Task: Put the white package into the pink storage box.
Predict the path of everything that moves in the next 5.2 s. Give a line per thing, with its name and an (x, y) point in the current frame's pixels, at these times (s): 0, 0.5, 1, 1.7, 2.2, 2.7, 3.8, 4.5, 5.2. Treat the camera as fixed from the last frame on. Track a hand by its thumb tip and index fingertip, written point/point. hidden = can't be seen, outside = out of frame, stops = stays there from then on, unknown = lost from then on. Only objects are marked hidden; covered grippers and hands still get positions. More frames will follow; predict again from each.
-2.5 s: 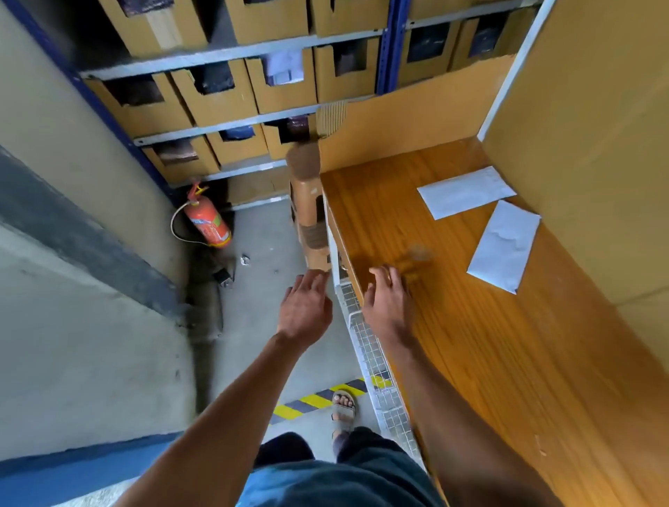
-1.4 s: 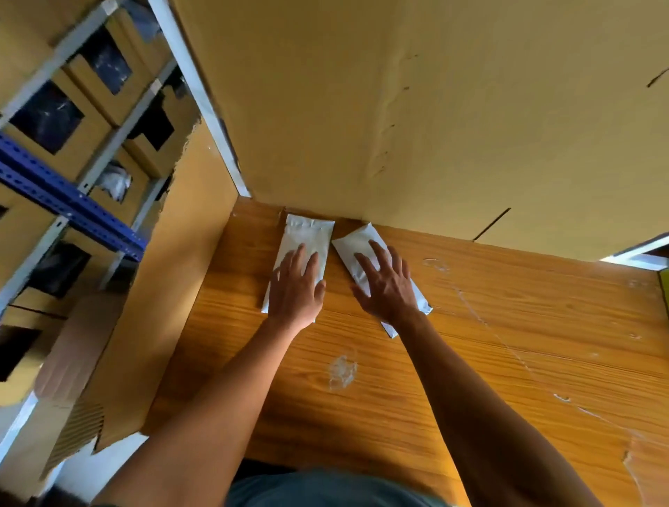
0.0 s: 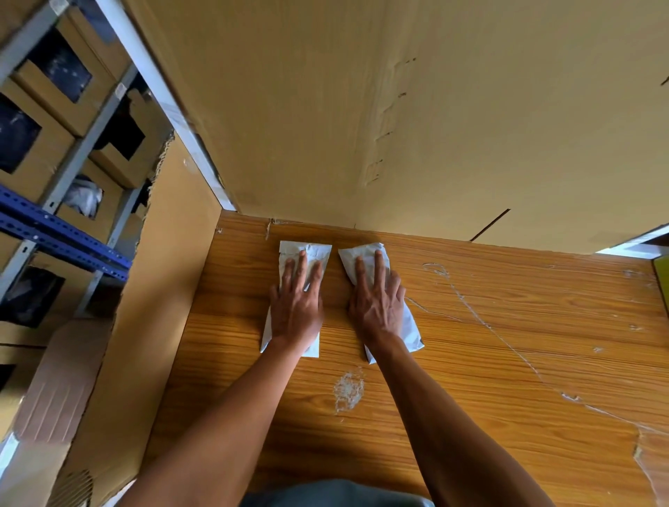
white package: (297, 299) (299, 315) (302, 314) (308, 342) (314, 338) (365, 340) outside outside outside
white package: (379, 302) (380, 312) (383, 310) (389, 345) (396, 346) (457, 368) outside outside outside
left hand: (311, 297)/(316, 263) (323, 309)/(320, 278) (314, 311)/(319, 275) (337, 339)/(329, 301) (326, 338)/(332, 299) (380, 340)/(391, 299) outside outside outside
right hand: (361, 294)/(364, 264) (358, 312)/(360, 275) (361, 305)/(363, 271) (365, 340)/(369, 305) (376, 346)/(377, 305) (438, 354)/(449, 317) outside outside outside

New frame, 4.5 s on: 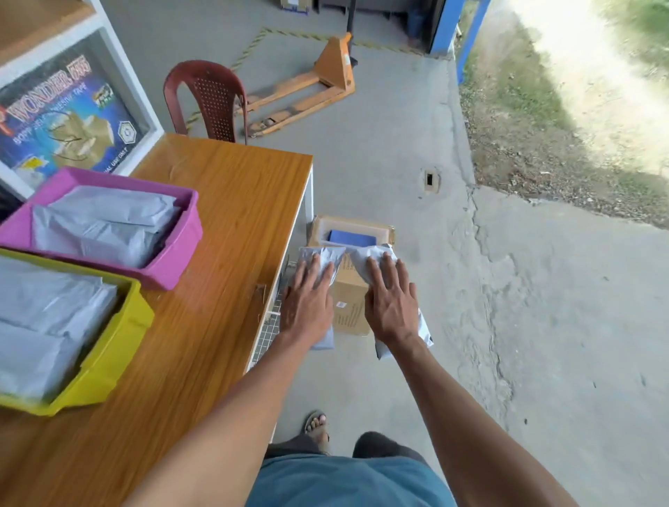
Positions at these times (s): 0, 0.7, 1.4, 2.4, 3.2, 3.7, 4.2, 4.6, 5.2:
white package: (315, 297) (270, 196) (140, 214) (89, 231) (88, 228) (94, 238) (100, 244) (100, 247) (97, 242)
white package: (390, 300) (321, 177) (180, 180) (117, 199) (118, 204) (123, 210) (128, 216) (127, 217) (123, 213)
left hand: (326, 292)/(328, 261) (278, 195)/(266, 170) (143, 198)/(100, 191) (84, 209)/(43, 209) (82, 205)/(47, 204) (98, 224)/(62, 213) (102, 230)/(67, 219) (106, 232)/(70, 221) (93, 228)/(54, 208)
right hand: (373, 297)/(372, 266) (306, 171)/(298, 151) (157, 177)/(132, 155) (83, 197)/(66, 184) (90, 205)/(61, 186) (104, 214)/(72, 198) (110, 222)/(79, 205) (105, 217)/(81, 211) (99, 210)/(71, 205)

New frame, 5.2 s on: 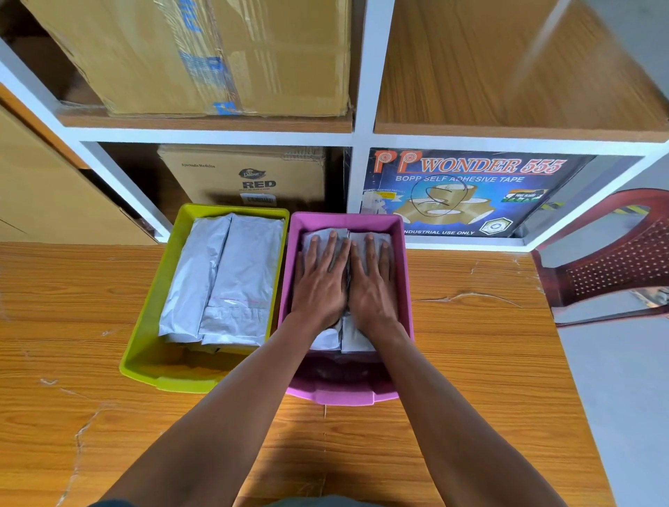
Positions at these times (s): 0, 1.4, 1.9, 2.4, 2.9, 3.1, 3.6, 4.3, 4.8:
white package: (322, 289) (321, 291) (320, 289) (447, 240) stops
white package: (369, 291) (369, 292) (369, 292) (501, 251) stops
pink storage box: (345, 307) (345, 307) (345, 307) (345, 307) (345, 307) (345, 307) (349, 311) (372, 318) (432, 346)
yellow storage box: (211, 296) (211, 296) (211, 296) (211, 296) (211, 296) (211, 296) (214, 298) (235, 304) (298, 317)
left hand: (338, 275)/(343, 238) (341, 294)/(335, 261) (341, 295)/(336, 265) (327, 303)/(319, 271) (260, 371)/(254, 330) (238, 393)/(237, 348) (237, 387)/(247, 358) (264, 396)/(276, 369) (323, 419)/(335, 395)
right hand: (359, 273)/(357, 245) (353, 287)/(364, 254) (351, 293)/(361, 256) (345, 306)/(352, 266) (272, 371)/(287, 331) (270, 393)/(288, 355) (290, 397)/(304, 367) (321, 403)/(327, 374) (373, 435)/(382, 397)

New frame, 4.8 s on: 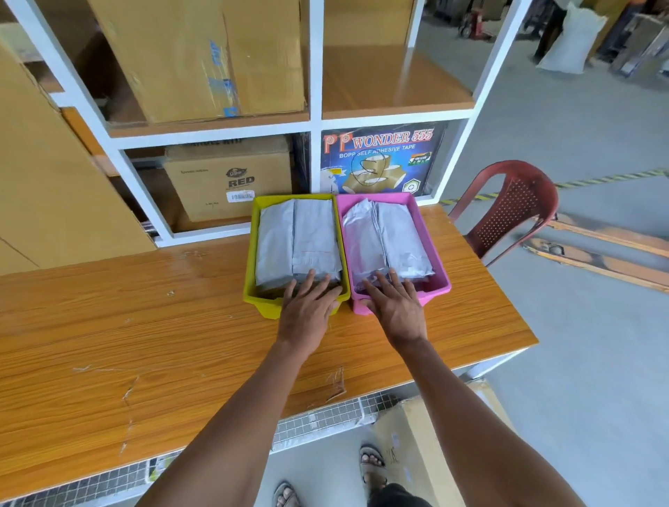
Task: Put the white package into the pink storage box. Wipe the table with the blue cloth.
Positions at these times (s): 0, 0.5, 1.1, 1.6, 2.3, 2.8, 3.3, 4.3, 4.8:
pink storage box: (391, 251) (433, 242) (454, 229) (462, 225) (464, 219) (466, 219) (466, 220) (461, 229) (461, 229)
yellow storage box: (297, 253) (343, 247) (369, 238) (376, 234) (377, 230) (376, 230) (376, 231) (377, 238) (377, 238)
left hand: (333, 303)/(337, 288) (389, 294)/(391, 277) (418, 278)/(420, 261) (428, 272)/(430, 256) (428, 267)/(429, 254) (430, 265)/(431, 253) (431, 267)/(432, 250) (489, 440)/(498, 421) (497, 448)/(501, 439)
right hand: (369, 300)/(368, 284) (421, 291)/(417, 272) (452, 271)/(448, 254) (458, 267)/(455, 248) (461, 257)/(452, 246) (469, 256)/(459, 255) (466, 257)/(456, 252) (519, 478)/(528, 470) (532, 501)/(534, 497)

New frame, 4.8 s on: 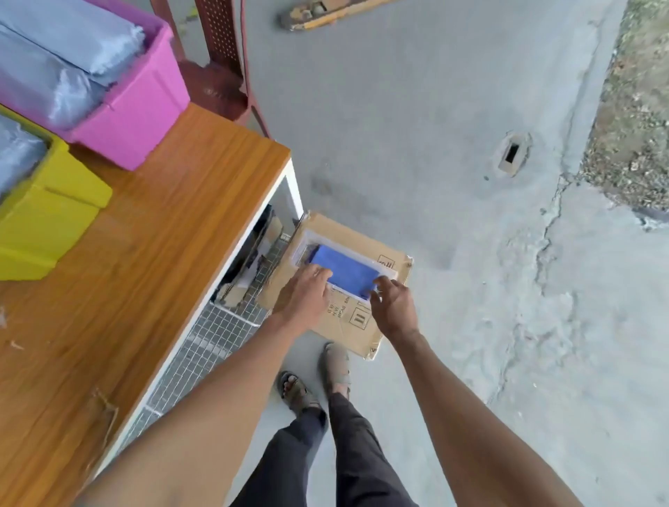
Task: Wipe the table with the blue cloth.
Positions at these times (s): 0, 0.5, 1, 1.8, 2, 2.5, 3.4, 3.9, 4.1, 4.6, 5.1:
blue cloth: (346, 271) (346, 271) (340, 266) (309, 266) (265, 268) (37, 422) outside outside outside outside outside
left hand: (325, 283)/(327, 269) (359, 283)/(352, 273) (357, 280)/(354, 271) (276, 242)/(275, 250) (204, 259)/(198, 283) outside outside unknown
right hand: (374, 294)/(375, 288) (374, 279)/(377, 275) (366, 277)/(359, 270) (347, 250)/(347, 250) (305, 237)/(302, 237) outside outside outside outside outside outside

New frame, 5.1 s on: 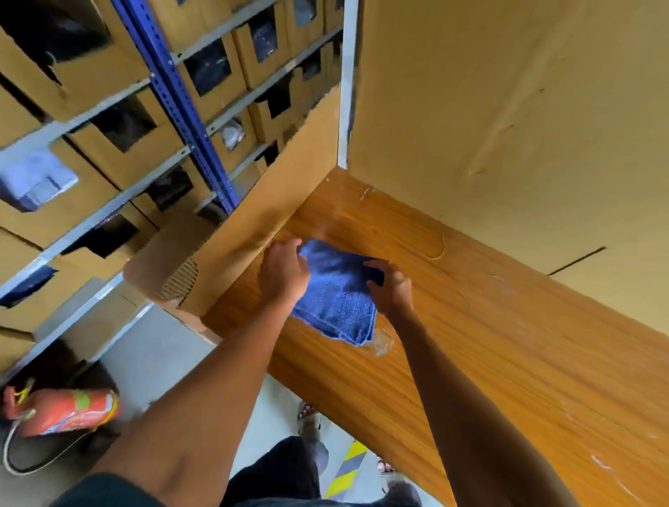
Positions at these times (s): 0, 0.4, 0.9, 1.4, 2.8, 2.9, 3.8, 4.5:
blue cloth: (334, 291) (326, 279) (314, 266) (316, 262) (322, 228) (332, 211) (325, 231) (328, 219)
left hand: (300, 258)/(298, 243) (329, 279)/(335, 255) (342, 272)/(348, 251) (352, 272)/(355, 245) (353, 233)/(356, 210) (361, 216)/(363, 196) (350, 228)/(342, 204) (356, 222)/(343, 193)
right hand: (375, 287)/(370, 267) (386, 285)/(388, 270) (381, 275)/(393, 254) (378, 271)/(397, 250) (373, 260)/(399, 244) (374, 256)/(401, 241) (380, 247)/(405, 231) (384, 238)/(410, 223)

